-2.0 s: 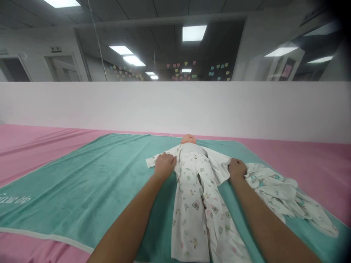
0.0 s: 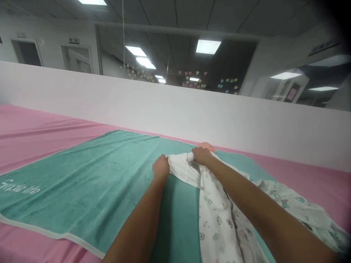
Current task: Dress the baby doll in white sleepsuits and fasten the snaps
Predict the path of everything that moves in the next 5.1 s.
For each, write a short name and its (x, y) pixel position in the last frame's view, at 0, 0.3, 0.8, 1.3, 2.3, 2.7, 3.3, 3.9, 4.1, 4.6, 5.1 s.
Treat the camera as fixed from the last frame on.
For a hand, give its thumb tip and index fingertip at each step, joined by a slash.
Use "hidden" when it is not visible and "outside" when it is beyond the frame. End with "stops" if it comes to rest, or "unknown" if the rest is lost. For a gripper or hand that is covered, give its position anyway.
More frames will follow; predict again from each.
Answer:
white baby top: (188, 169) (193, 169) (221, 170) (230, 173) stops
white printed baby pants: (224, 219) (224, 219) (224, 219) (224, 219) (224, 219) (224, 219) (224, 218) (225, 223) (227, 230) (232, 242) (230, 239)
left hand: (167, 158)/(165, 161) (162, 156)/(162, 160) (161, 160)/(162, 158) (184, 165)/(184, 160) (174, 162)/(171, 161) (175, 164)/(175, 161) (202, 175)/(194, 166) (200, 179)/(196, 181) (202, 193)/(199, 195) (219, 232)/(214, 199) outside/(226, 211)
right hand: (197, 158)/(194, 153) (207, 153)/(206, 149) (190, 165)/(187, 158) (235, 178)/(235, 169) (242, 181)/(240, 176) (228, 173)/(222, 170) (225, 177)/(230, 181) (230, 187)/(235, 192) (244, 217)/(235, 200) (241, 222)/(249, 220) outside/(238, 220)

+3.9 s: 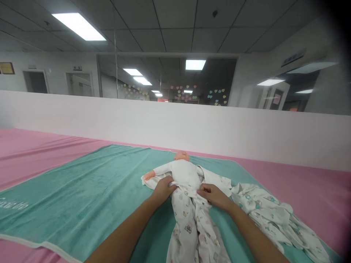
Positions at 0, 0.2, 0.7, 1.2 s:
white printed baby pants: (193, 225) (194, 231) (196, 242) (198, 241)
left hand: (176, 186)/(173, 188) (176, 199)/(173, 200) (182, 232)/(184, 203) outside/(193, 214)
right hand: (200, 191)/(206, 196) (208, 217)/(205, 203) (205, 222)/(213, 220) outside/(205, 221)

